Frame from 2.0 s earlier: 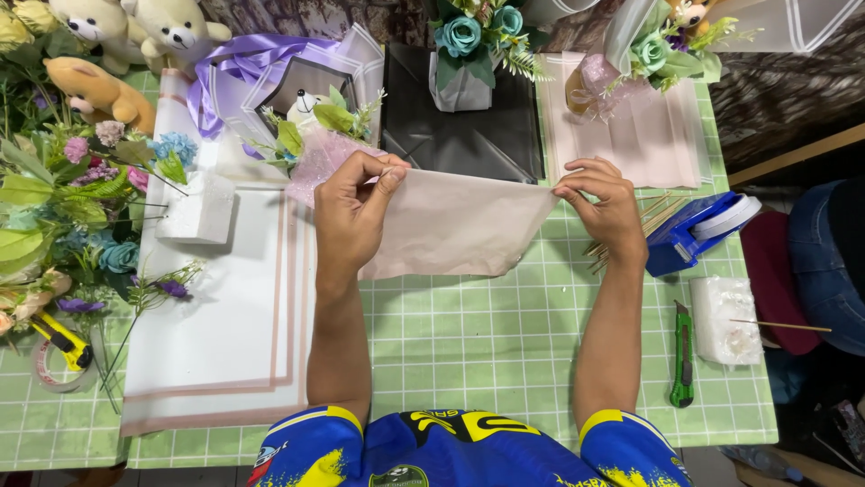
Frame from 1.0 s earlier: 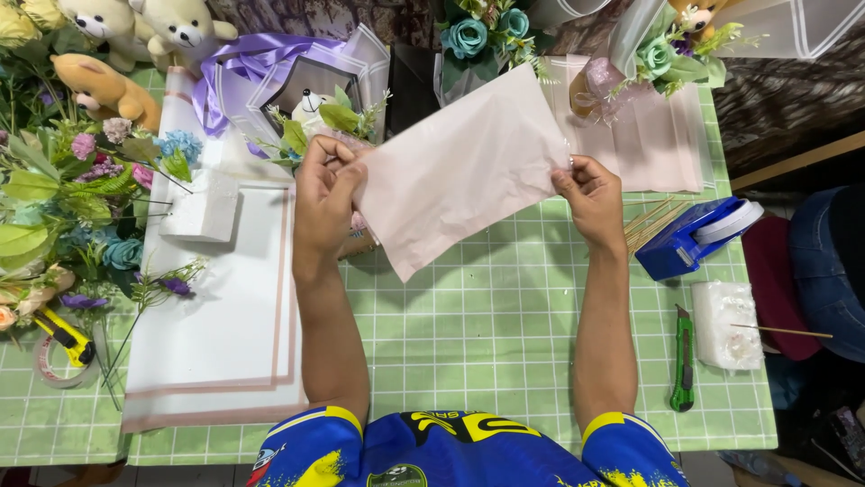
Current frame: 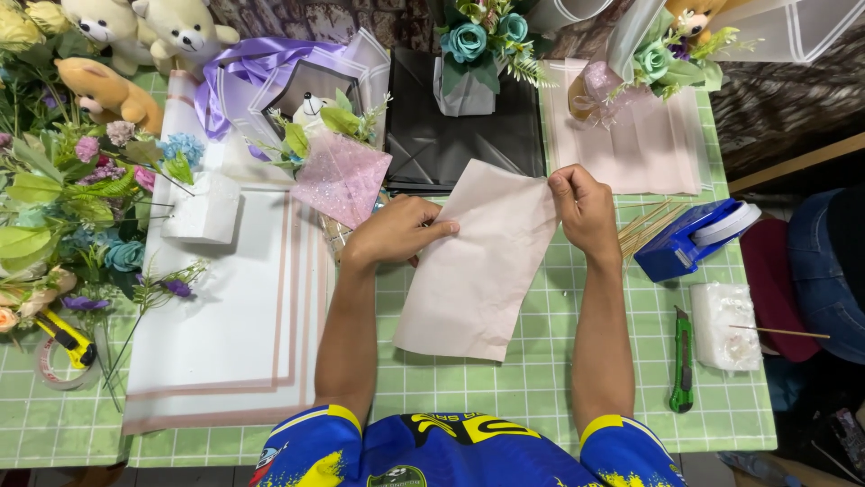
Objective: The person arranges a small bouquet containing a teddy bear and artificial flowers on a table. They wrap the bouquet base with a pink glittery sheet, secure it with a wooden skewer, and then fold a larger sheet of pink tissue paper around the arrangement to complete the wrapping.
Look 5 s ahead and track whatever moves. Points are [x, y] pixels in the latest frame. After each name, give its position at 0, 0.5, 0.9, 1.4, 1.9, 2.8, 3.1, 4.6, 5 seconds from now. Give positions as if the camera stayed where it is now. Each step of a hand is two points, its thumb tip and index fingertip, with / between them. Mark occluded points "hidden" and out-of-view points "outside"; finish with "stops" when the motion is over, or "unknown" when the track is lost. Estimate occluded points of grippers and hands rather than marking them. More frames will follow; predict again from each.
pink wrapping sheet with white stripes: [478, 261] [457, 240] [476, 220] [496, 221] [495, 251] [433, 283] [365, 255] [442, 317] [439, 311]
left hand: [454, 224]/[446, 240] [423, 212]/[418, 229] [473, 200]/[459, 187] [470, 179]/[440, 145] [453, 206]/[450, 170] [359, 258]/[363, 256] [282, 220]/[287, 210] [365, 276]/[373, 283] [380, 273]/[370, 261]
right hand: [555, 175]/[549, 186] [654, 166]/[638, 200] [566, 192]/[568, 177] [539, 226]/[531, 202] [551, 238]/[538, 219] [488, 232]/[488, 210] [428, 205]/[429, 201] [483, 300]/[488, 282] [505, 265]/[510, 257]

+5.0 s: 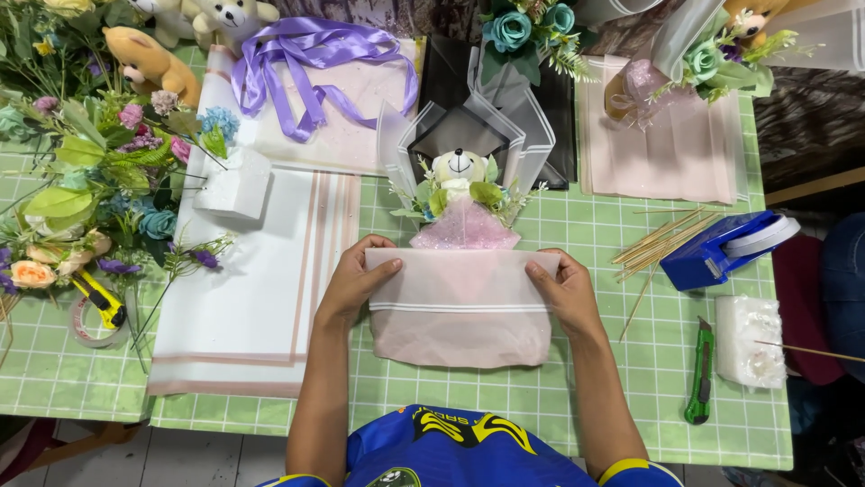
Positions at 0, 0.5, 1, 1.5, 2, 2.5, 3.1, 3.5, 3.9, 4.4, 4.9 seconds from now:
pink wrapping sheet with white stripes: [459, 307] [459, 297] [468, 297] [462, 294] [465, 296] [467, 294] [470, 295] [471, 294] [472, 293] [463, 290] [461, 296]
left hand: [405, 264]/[395, 252] [395, 244]/[385, 236] [406, 233]/[399, 237] [400, 231]/[397, 231] [413, 241]/[413, 237] [420, 244]/[421, 239] [425, 246]/[422, 237] [423, 252]/[427, 254] [435, 258]/[437, 251] [440, 257]/[419, 239] [440, 271]/[412, 239]
right hand: [529, 266]/[534, 258] [522, 241]/[521, 242] [535, 233]/[533, 243] [533, 232]/[530, 239] [524, 238]/[532, 238] [515, 241]/[517, 239] [505, 246]/[501, 241] [504, 247]/[501, 242] [515, 251]/[497, 244] [497, 247]/[487, 239] [488, 255]/[490, 234]

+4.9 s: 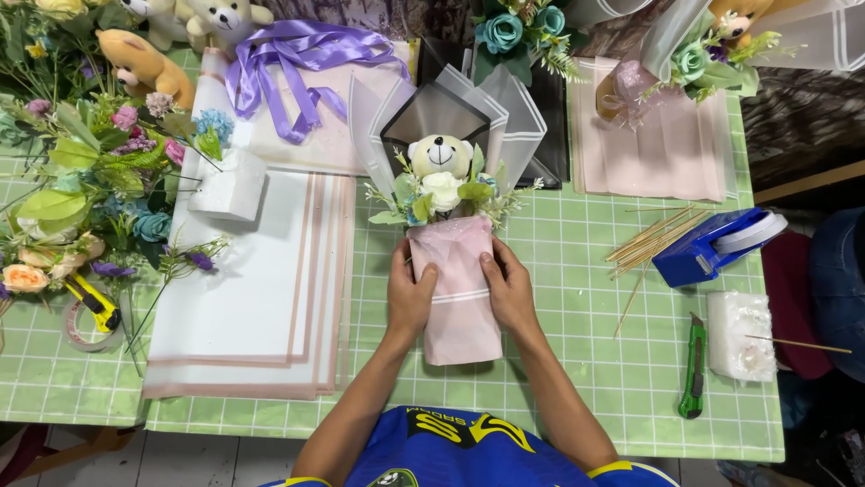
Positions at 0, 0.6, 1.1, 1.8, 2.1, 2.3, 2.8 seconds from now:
pink wrapping sheet with white stripes: [458, 296] [463, 302] [464, 305] [467, 312] stops
white teddy bear bouquet: [443, 193] [458, 201] [459, 207] [460, 210] [458, 209] [450, 207] [446, 208]
left hand: [437, 271]/[409, 240] [461, 275]/[426, 241] [462, 275]/[431, 250] [476, 274]/[436, 252] [469, 273]/[444, 249] [464, 267]/[444, 250] [459, 266]/[441, 246]
right hand: [485, 255]/[486, 234] [479, 257]/[478, 240] [485, 264]/[480, 243] [489, 268]/[477, 254] [488, 265]/[478, 252] [491, 264]/[478, 249] [502, 276]/[482, 258]

